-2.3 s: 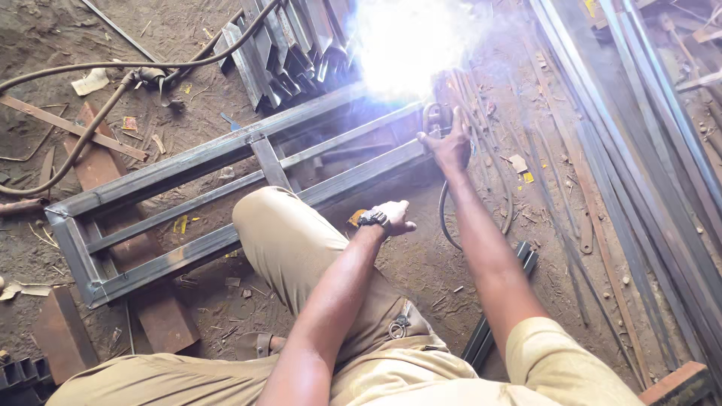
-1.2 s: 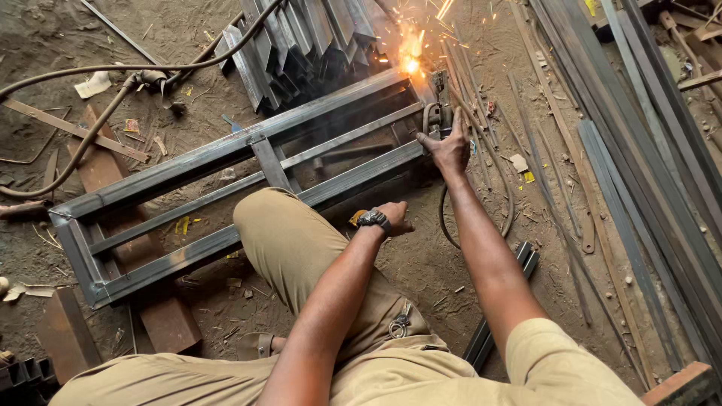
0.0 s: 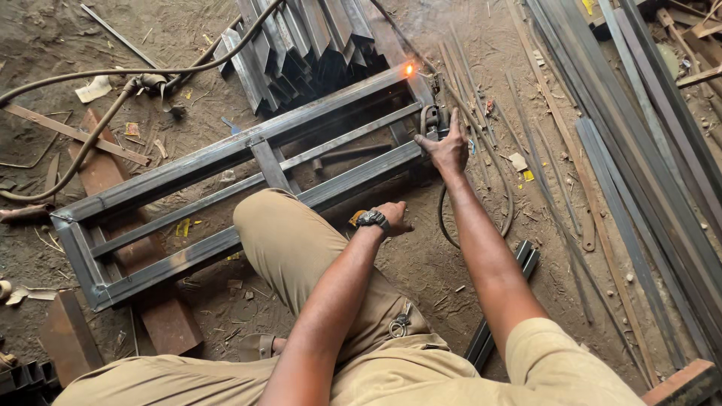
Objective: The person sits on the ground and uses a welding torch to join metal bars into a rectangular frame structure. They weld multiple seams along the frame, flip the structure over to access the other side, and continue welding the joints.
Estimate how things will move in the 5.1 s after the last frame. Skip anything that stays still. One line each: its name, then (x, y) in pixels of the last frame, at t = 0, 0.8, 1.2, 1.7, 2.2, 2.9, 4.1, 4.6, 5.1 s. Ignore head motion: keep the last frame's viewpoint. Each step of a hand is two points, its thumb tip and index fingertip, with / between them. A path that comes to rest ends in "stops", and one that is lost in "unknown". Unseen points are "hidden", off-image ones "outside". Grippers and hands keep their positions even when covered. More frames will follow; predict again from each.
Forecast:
welding electrode holder: (441, 109) (442, 109) (439, 109) (439, 110) (439, 110) (449, 97) (448, 99) stops
right hand: (415, 138)/(461, 110) (416, 137)/(461, 107) (415, 139)/(459, 109) (415, 139)/(458, 108) (413, 141)/(456, 109) (423, 123)/(469, 100) (422, 124)/(466, 103) stops

